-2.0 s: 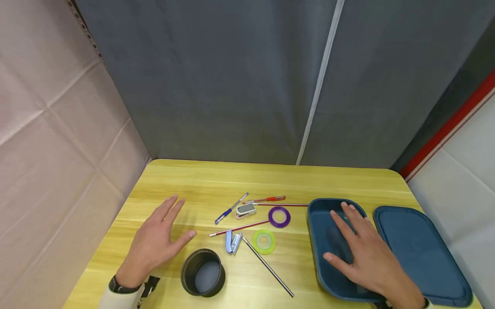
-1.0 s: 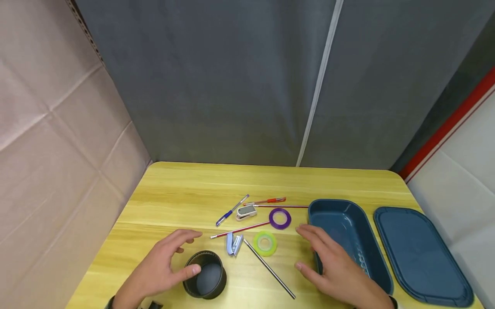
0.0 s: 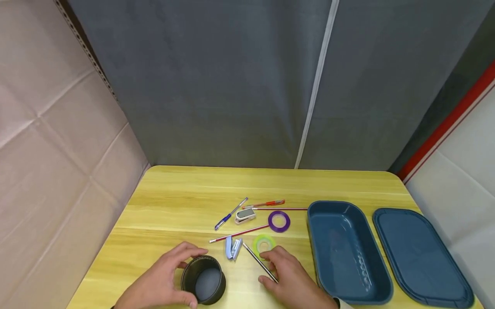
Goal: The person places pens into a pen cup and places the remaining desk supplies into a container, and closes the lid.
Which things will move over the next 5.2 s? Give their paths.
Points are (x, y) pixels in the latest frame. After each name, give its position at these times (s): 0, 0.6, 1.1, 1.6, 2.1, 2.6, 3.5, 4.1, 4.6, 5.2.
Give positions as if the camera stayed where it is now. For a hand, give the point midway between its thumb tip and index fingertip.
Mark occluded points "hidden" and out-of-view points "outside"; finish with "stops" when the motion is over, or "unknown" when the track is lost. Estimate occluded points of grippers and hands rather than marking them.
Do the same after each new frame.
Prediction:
black pencil: (268, 271) (267, 273) (266, 272) (264, 271) (264, 270) (254, 263) (212, 239) (210, 261) stops
right hand: (258, 271) (257, 274) (261, 273) (261, 274) (259, 268) (248, 258) (211, 234) (209, 254) (213, 248) (226, 235)

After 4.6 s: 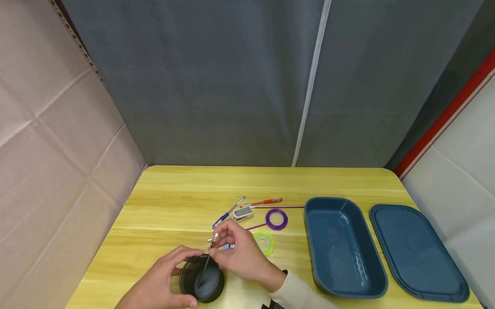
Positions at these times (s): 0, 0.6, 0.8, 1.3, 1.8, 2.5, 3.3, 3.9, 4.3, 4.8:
red pencil: (251, 228) (251, 228) (251, 228) (251, 228) (236, 233) (237, 233) (236, 232) (235, 226) (237, 221) (237, 220)
right hand: (210, 247) (223, 234) (226, 230) (234, 228) (236, 230) (233, 235) (232, 234) (233, 228) (234, 221) (231, 215)

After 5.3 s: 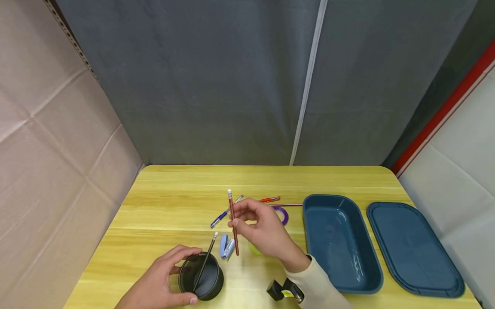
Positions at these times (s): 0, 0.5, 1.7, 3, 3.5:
red pencil: (234, 223) (232, 223) (217, 251) (213, 271) (214, 269)
right hand: (229, 220) (231, 220) (218, 250) (225, 247) (243, 236)

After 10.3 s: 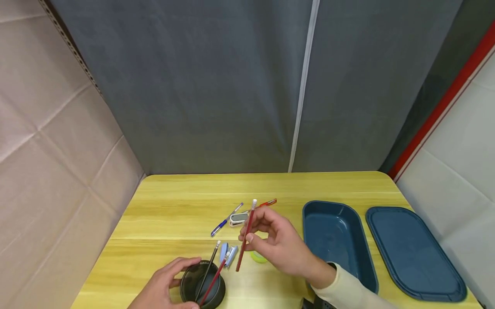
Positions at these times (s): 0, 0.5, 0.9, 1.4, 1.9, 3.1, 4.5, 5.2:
red pencil: (247, 235) (227, 256) (223, 265) (220, 272) (215, 275) (210, 275) stops
right hand: (245, 235) (229, 252) (227, 262) (227, 269) (224, 268) (238, 257) (257, 203) (257, 186)

